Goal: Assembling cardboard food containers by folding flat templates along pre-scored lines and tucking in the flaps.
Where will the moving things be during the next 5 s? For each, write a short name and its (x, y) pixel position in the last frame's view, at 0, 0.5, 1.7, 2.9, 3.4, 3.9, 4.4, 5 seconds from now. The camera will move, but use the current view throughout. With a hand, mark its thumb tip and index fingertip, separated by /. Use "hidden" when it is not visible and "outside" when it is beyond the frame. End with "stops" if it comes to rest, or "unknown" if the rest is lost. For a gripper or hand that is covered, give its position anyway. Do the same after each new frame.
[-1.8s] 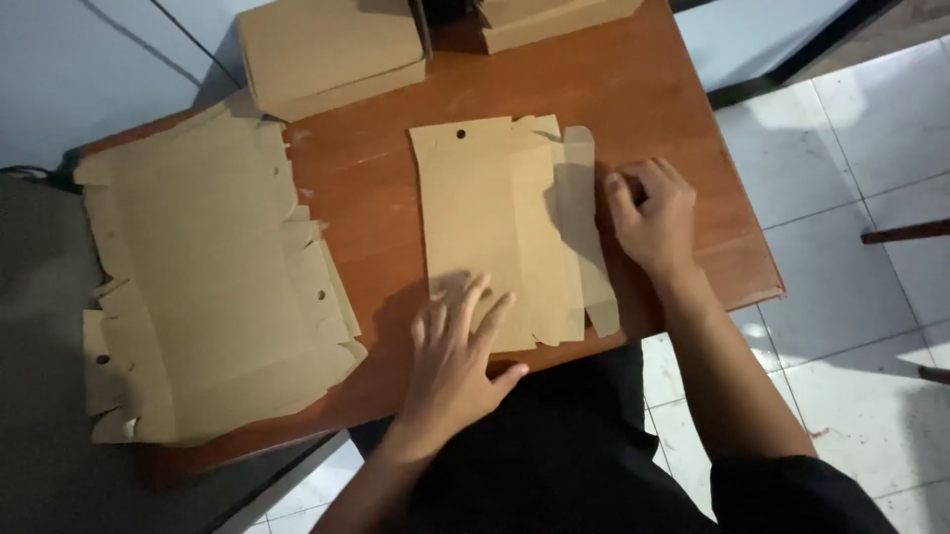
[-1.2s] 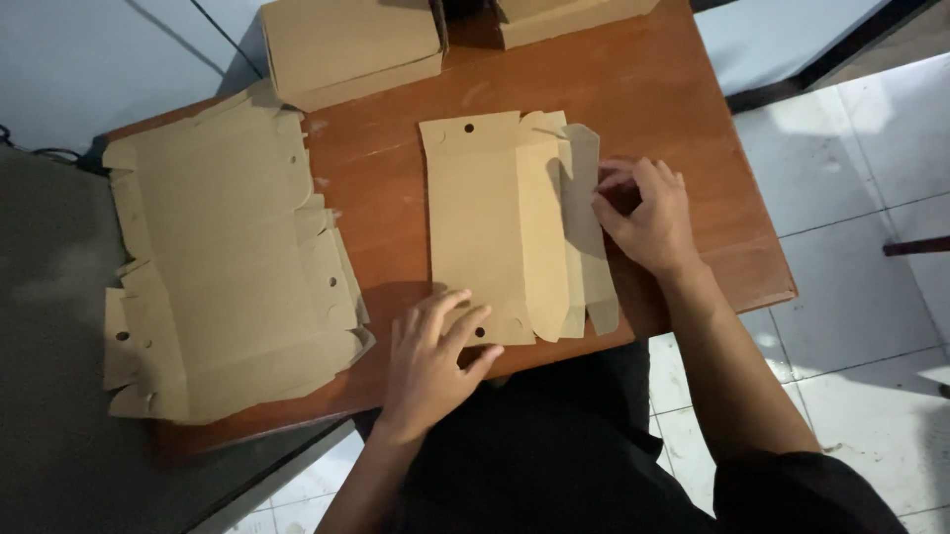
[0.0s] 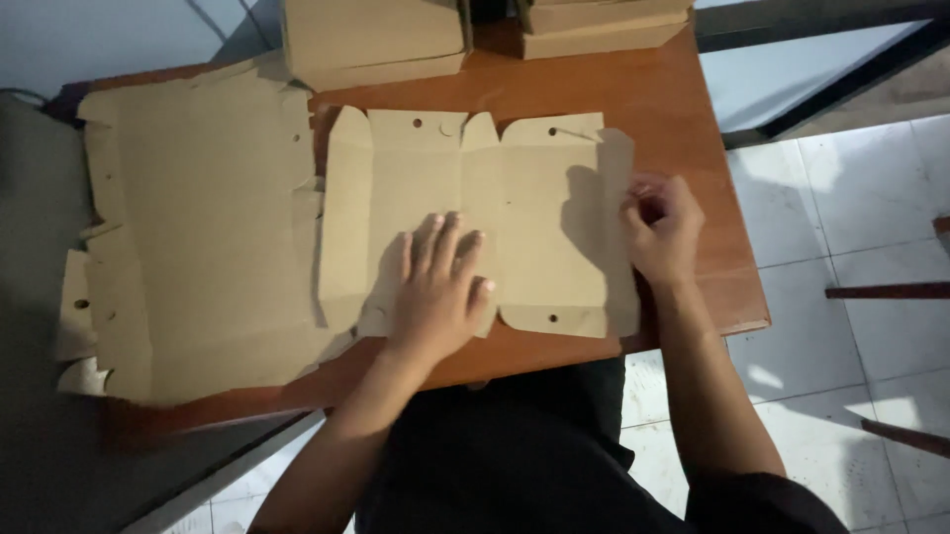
brown cardboard box template: (478, 223) (498, 239) (437, 247) stops
left hand: (487, 279)/(481, 239) (523, 307)/(516, 260) (432, 175)/(428, 129) (466, 189)/(465, 149) stops
right hand: (631, 198)/(640, 190) (599, 186)/(584, 175) (475, 269)/(472, 217) (507, 357)/(510, 292) (476, 200)/(491, 152) (516, 369)/(508, 308) (478, 181)/(492, 136) (509, 269)/(500, 218)

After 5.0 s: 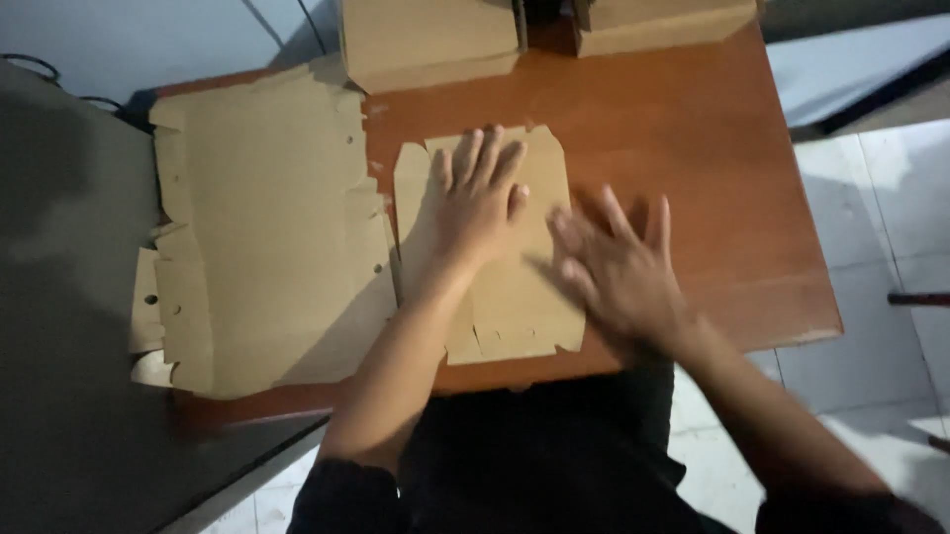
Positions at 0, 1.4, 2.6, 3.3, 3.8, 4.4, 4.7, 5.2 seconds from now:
brown cardboard box template: (490, 245) (488, 241) (552, 227) (540, 228) (535, 229) (530, 229) (528, 226) (538, 228)
left hand: (524, 189)/(521, 148) (431, 216)/(417, 193) (629, 270)/(634, 220) (654, 195)/(664, 158) (636, 191)/(650, 157) (639, 191)/(648, 157) (644, 337)/(674, 291) (653, 169)/(656, 133)
right hand: (562, 271)/(554, 219) (556, 199)/(552, 154) (698, 210)/(702, 183) (639, 269)/(656, 212) (641, 174)/(655, 135) (638, 374)/(662, 312) (637, 370)/(659, 312) (654, 368)/(667, 309)

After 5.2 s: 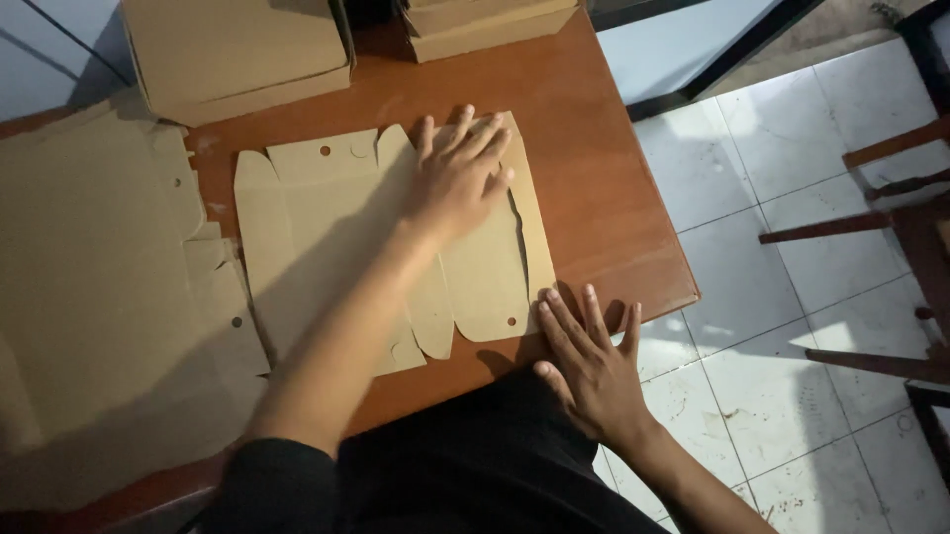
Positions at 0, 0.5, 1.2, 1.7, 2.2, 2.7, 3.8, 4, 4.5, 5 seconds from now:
left hand: (509, 168)/(509, 130) (485, 172)/(503, 113) (509, 220)/(539, 184) (508, 186)/(520, 153) (485, 200)/(508, 136) (504, 189)/(519, 156) (503, 182)/(517, 122) (490, 175)/(513, 117) (492, 155)/(512, 119) (331, 255)/(321, 216)
right hand: (538, 365)/(541, 305) (509, 188)/(510, 144) (531, 361)/(540, 305) (533, 364)/(549, 302) (501, 176)/(512, 132) (530, 366)/(545, 306) (517, 222)/(520, 175) (497, 171)/(509, 126) (544, 378)/(546, 326) (567, 240)/(572, 236)

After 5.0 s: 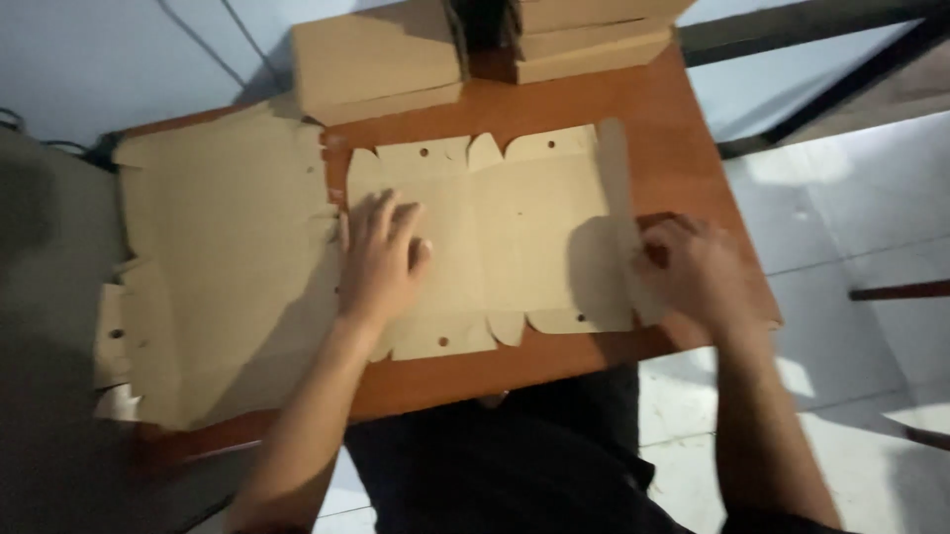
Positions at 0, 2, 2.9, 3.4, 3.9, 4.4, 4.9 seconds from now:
brown cardboard box template: (493, 240) (474, 254) (474, 254) (500, 262) stops
left hand: (424, 242)/(421, 208) (309, 47)/(332, 57) outside (544, 175)/(555, 135) (544, 184)/(563, 124) (546, 182)/(557, 144) (551, 189)/(559, 140)
right hand: (642, 252)/(647, 249) (655, 157)/(669, 175) (647, 160)/(654, 176) (609, 172)/(623, 149) (565, 163)/(573, 129) (557, 145)/(570, 122) (548, 156)/(574, 152)

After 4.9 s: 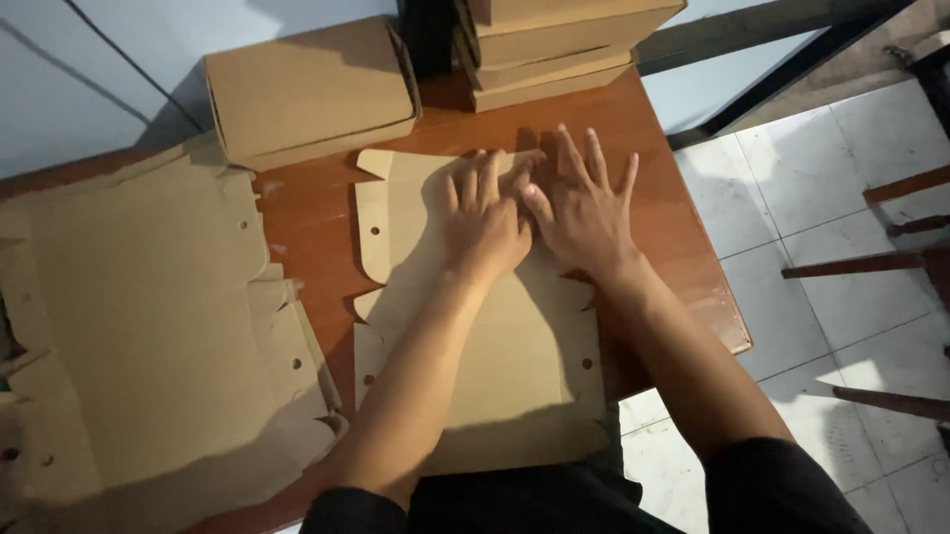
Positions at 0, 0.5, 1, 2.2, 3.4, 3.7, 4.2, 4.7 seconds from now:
left hand: (525, 221)/(529, 168) (526, 220)/(529, 168) (525, 218)/(529, 168) (528, 212)/(505, 153) (525, 206)/(508, 156) (521, 204)/(505, 156) (543, 228)/(541, 207) (534, 230)/(548, 208)
right hand: (522, 191)/(546, 179) (530, 202)/(548, 175) (573, 216)/(576, 189) (525, 251)/(539, 208) (521, 236)/(537, 195) (527, 307)/(538, 258) (606, 327)/(615, 298) (526, 331)/(531, 291)

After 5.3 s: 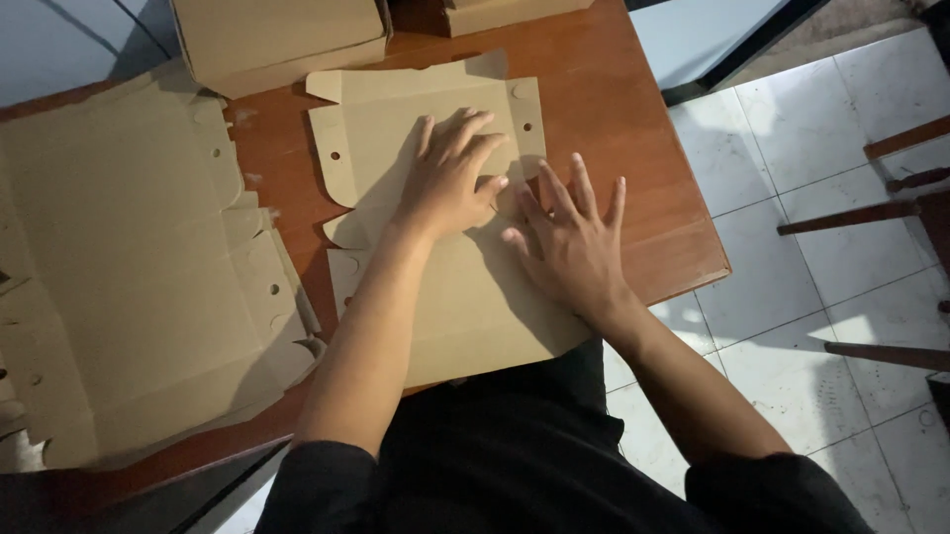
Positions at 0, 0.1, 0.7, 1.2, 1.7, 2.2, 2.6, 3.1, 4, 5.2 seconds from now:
brown cardboard box template: (442, 221) (441, 223) (444, 220) (446, 220) (441, 215) (438, 213) (439, 222) (433, 217) (452, 201) (465, 189)
left hand: (505, 178)/(504, 136) (506, 179)/(505, 137) (503, 179)/(507, 141) (529, 193)/(526, 134) (522, 161)/(516, 132) (517, 213)/(506, 156) (516, 214)/(503, 158) (508, 214)/(496, 158) (517, 217)/(504, 158) (552, 253)/(565, 209)
right hand: (504, 232)/(519, 195) (498, 252)/(517, 207) (493, 229)/(517, 183) (584, 265)/(597, 232) (510, 334)/(513, 271) (518, 281)/(522, 228) (526, 319)/(531, 264) (519, 288)/(524, 239) (534, 275)/(524, 221) (593, 354)/(588, 314)

